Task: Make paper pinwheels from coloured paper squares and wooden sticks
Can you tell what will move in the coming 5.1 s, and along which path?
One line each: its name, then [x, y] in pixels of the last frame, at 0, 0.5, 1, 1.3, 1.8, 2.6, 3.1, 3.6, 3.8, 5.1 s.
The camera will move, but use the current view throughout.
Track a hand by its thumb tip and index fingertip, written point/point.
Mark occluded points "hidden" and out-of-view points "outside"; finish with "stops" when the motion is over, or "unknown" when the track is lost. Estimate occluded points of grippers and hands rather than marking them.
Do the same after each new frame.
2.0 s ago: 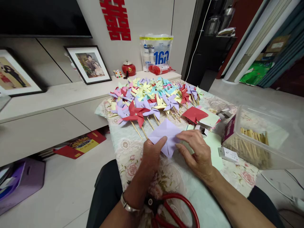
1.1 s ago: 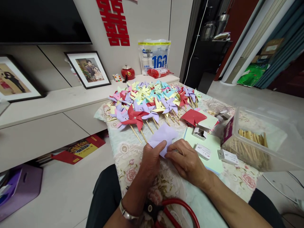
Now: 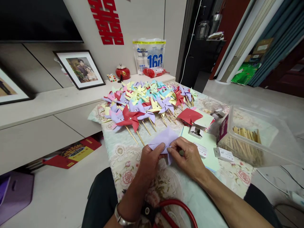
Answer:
lavender paper square for a pinwheel: [165, 141] [165, 141] [164, 140] [165, 139] [164, 138] [163, 140] [164, 140] [164, 140] [164, 140] [173, 146]
left hand: [169, 143]/[170, 145] [172, 147]/[172, 148] [171, 147]/[168, 149] [166, 141]/[167, 146] [167, 142]/[167, 141] [168, 144]/[168, 142] [168, 144]/[169, 143] [169, 146]/[169, 146] [168, 145]/[168, 145] [173, 149]/[166, 139]
right hand: [170, 148]/[172, 152] [172, 147]/[173, 151] [172, 146]/[172, 151] [167, 152]/[166, 148] [169, 153]/[165, 155] [169, 149]/[172, 153] [170, 149]/[173, 153] [170, 147]/[172, 153] [169, 148]/[171, 153] [176, 149]/[172, 132]

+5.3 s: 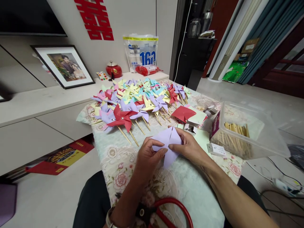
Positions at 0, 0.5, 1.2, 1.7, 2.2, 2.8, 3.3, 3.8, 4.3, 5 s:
lavender paper square for a pinwheel: [168, 144] [167, 145] [166, 145] [165, 143] [163, 144] [163, 144] [160, 144] [154, 141] [154, 142] [158, 142]
left hand: [167, 149]/[163, 147] [167, 148]/[163, 151] [166, 148]/[162, 152] [161, 142]/[157, 132] [165, 146]/[164, 140] [165, 147]/[163, 141] [162, 145]/[161, 139] [156, 143]/[156, 138] [158, 144]/[156, 137] [162, 147]/[160, 141]
right hand: [170, 147]/[165, 129] [169, 148]/[166, 127] [168, 149]/[166, 127] [167, 145]/[170, 123] [166, 146]/[168, 126] [164, 146]/[168, 125] [165, 143]/[170, 123] [169, 144]/[162, 144] [166, 149]/[160, 151] [164, 151]/[166, 154]

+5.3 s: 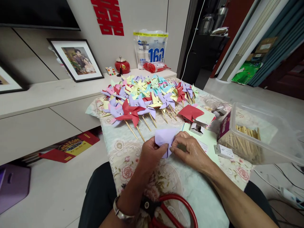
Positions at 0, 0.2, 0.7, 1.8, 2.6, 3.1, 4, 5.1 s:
lavender paper square for a pinwheel: [166, 139] [166, 139] [166, 139] [173, 147] [177, 150] [180, 140] [170, 141] [165, 143]
left hand: [170, 145]/[167, 141] [170, 145]/[168, 141] [170, 146]/[168, 143] [174, 152]/[175, 145] [174, 157]/[180, 156] [172, 133]/[173, 134] [171, 140]/[170, 137] [168, 141]/[166, 140]
right hand: [171, 147]/[173, 152] [172, 147]/[174, 151] [173, 147]/[174, 152] [181, 143]/[176, 122] [177, 155]/[169, 129] [180, 143]/[180, 119] [178, 141]/[179, 121] [174, 149]/[173, 152]

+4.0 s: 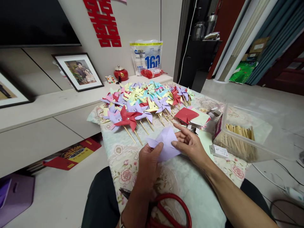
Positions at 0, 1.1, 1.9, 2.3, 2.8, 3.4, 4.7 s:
left hand: [165, 142]/[165, 140] [163, 144]/[161, 142] [167, 146]/[166, 146] [168, 146]/[167, 146] [168, 146]/[168, 146] [169, 147]/[169, 148] [168, 150]/[168, 147]
right hand: [172, 143]/[173, 124] [169, 151]/[168, 154] [171, 148]/[170, 152] [171, 148]/[172, 152] [169, 147]/[171, 152] [170, 148]/[173, 152] [176, 138]/[176, 136]

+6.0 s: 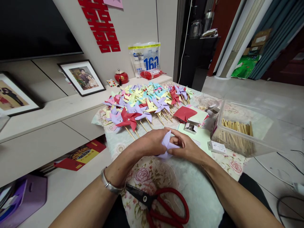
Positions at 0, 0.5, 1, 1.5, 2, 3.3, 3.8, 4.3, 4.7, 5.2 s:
lavender paper square for a pinwheel: [167, 145] [167, 143] [169, 135] [161, 141] stops
left hand: [165, 149]/[174, 142] [170, 145]/[170, 138] [174, 141]/[172, 137] [163, 139]/[163, 136] [160, 139]/[161, 136] [163, 143]/[163, 143] [164, 142]/[163, 141] stops
right hand: [168, 152]/[163, 129] [169, 150]/[166, 126] [171, 141]/[173, 120] [168, 141]/[168, 125] [168, 146]/[162, 145] [164, 154]/[159, 156] [164, 147]/[165, 151] [165, 147]/[163, 149] [166, 148]/[163, 148] [166, 146]/[167, 149]

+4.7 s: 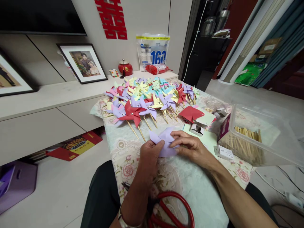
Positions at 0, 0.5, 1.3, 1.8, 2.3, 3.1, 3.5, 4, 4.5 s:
right hand: [174, 150]/[170, 149] [172, 146]/[173, 150] [175, 146]/[175, 150] [174, 146]/[176, 151] [172, 145]/[172, 147] [200, 132]/[197, 131] [203, 133]/[199, 135] [206, 133]/[204, 133] [202, 131]/[203, 133]

